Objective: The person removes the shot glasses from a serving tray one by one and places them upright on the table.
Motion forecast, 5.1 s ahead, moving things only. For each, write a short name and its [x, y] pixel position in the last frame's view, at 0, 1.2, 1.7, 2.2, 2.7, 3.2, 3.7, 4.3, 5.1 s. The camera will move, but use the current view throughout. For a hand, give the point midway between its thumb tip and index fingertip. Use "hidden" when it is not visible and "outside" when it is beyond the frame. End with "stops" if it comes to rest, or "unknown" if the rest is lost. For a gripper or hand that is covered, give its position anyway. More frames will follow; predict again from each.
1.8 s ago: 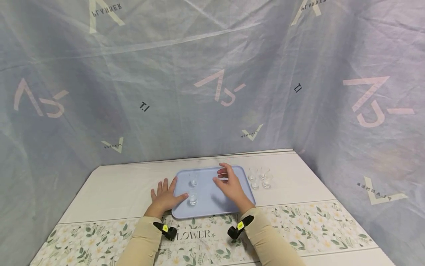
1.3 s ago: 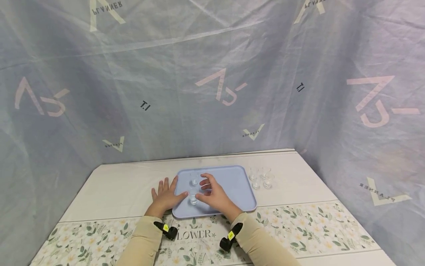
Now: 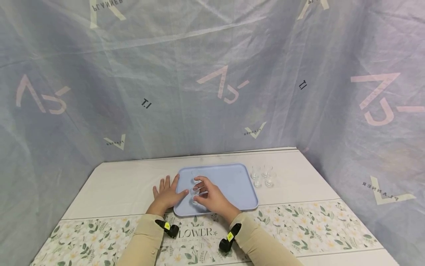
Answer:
clear shot glass: [195, 197] [214, 191] [227, 189] [236, 189] [243, 188] [251, 188] [258, 188] [261, 189] [262, 192]
right hand: [193, 188] [212, 183] [225, 182] [234, 181] [243, 180] [251, 180] [258, 180] [262, 181] [262, 183]

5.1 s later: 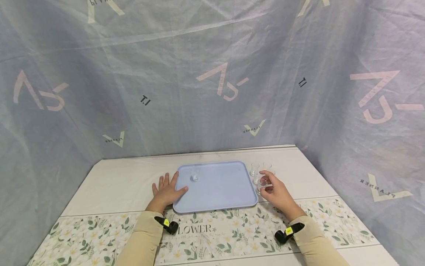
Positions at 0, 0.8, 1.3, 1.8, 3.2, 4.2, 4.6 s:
right hand: [261, 181] [263, 173] [249, 170] [229, 170] [198, 171] [195, 167] [194, 167]

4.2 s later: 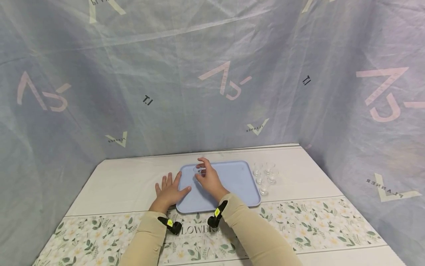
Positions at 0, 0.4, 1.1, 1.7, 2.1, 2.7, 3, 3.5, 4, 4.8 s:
clear shot glass: [199, 174] [199, 173] [210, 173] [219, 172] [229, 171] [245, 167] [253, 166] [267, 163] [276, 165] [281, 178]
right hand: [197, 167] [197, 167] [207, 169] [215, 169] [227, 166] [245, 160] [252, 158] [266, 155] [276, 155] [281, 169]

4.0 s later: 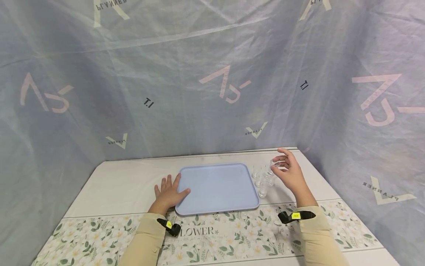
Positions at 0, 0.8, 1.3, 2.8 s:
clear shot glass: [274, 167] [279, 181] [277, 186] [276, 189]
right hand: [275, 158] [279, 172] [277, 176] [275, 181]

